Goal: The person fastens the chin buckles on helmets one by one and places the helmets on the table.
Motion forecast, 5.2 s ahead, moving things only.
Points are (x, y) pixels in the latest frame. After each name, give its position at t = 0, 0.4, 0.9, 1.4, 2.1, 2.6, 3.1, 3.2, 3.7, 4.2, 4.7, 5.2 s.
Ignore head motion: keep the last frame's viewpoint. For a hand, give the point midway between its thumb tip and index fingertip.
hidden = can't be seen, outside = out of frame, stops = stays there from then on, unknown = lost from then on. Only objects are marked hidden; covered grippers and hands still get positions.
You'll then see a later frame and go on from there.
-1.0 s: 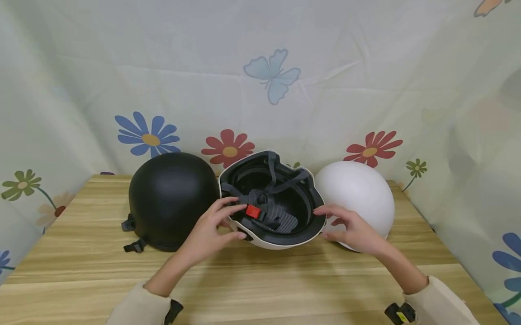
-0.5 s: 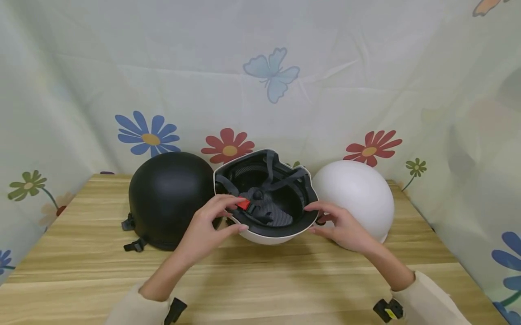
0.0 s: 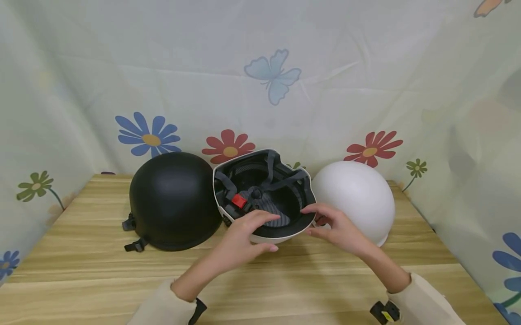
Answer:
white helmet: (265, 196) (265, 196) (264, 195) (265, 195) (274, 196) (278, 194) (273, 187) (269, 185) (263, 189) (269, 202) stops
left hand: (273, 231) (278, 235) (274, 235) (273, 233) (269, 212) (247, 198) (236, 193) (232, 192) (221, 192) (227, 204) (224, 201) (218, 200)
right hand: (298, 221) (298, 222) (299, 223) (306, 216) (317, 207) (315, 210) (313, 213) stops

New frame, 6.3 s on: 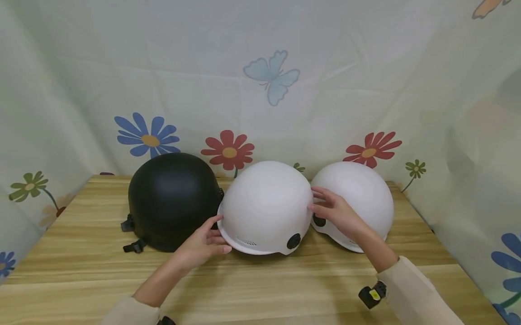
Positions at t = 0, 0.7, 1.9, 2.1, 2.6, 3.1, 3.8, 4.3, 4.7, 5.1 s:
left hand: (224, 229) (226, 229) (226, 229) (228, 226) (229, 221) (228, 223) (224, 225) (206, 228) (177, 230) (152, 229)
right hand: (304, 196) (302, 195) (299, 194) (299, 193) (298, 188) (298, 191) (294, 205) (274, 218) (268, 221) (256, 223)

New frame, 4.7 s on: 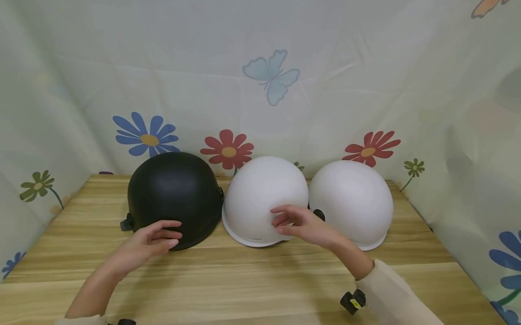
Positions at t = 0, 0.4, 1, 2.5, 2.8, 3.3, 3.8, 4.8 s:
left hand: (176, 230) (151, 229) (134, 222) (133, 223) (135, 222) (134, 221) (132, 225) (133, 227)
right hand: (268, 220) (255, 223) (236, 221) (208, 210) stops

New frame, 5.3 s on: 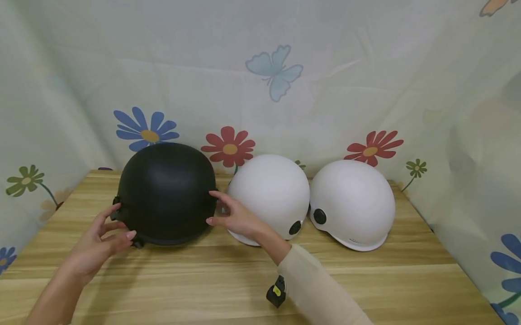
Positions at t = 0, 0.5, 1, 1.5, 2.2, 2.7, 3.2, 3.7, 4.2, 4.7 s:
black helmet: (167, 194) (163, 189) (162, 186) (164, 184) (169, 187) (176, 192) (182, 193) (178, 189) (172, 189) (168, 192)
left hand: (127, 215) (124, 209) (123, 204) (128, 195) (135, 186) (151, 187) (162, 201) (171, 210) (186, 228) (190, 237)
right hand: (204, 204) (202, 202) (203, 203) (206, 203) (210, 201) (210, 205) (213, 203) (216, 201) (218, 200) (213, 203)

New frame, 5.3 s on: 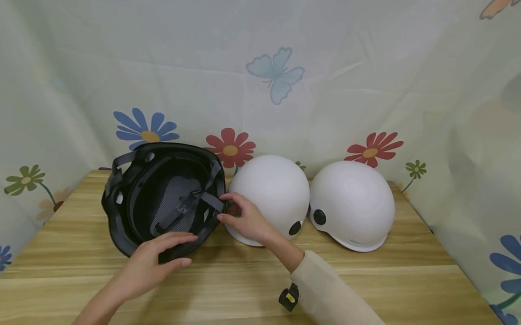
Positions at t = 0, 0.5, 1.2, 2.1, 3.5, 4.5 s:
black helmet: (165, 199) (164, 204) (165, 211) (168, 214) stops
left hand: (192, 245) (154, 218) (97, 195) (105, 198) (89, 204) (105, 202)
right hand: (215, 207) (216, 207) (220, 207) (224, 206) stops

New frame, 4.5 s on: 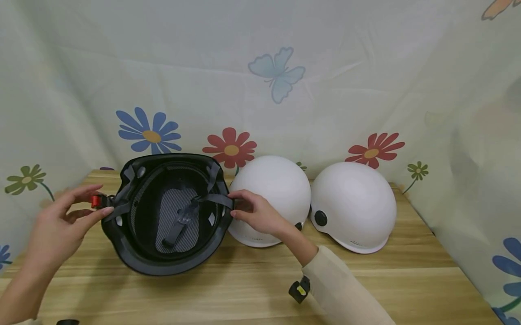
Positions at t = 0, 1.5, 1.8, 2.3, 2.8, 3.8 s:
left hand: (107, 197) (114, 202) (115, 202) (116, 202) (117, 203) (122, 211)
right hand: (225, 204) (223, 201) (224, 197) (216, 188) (197, 202) (183, 227)

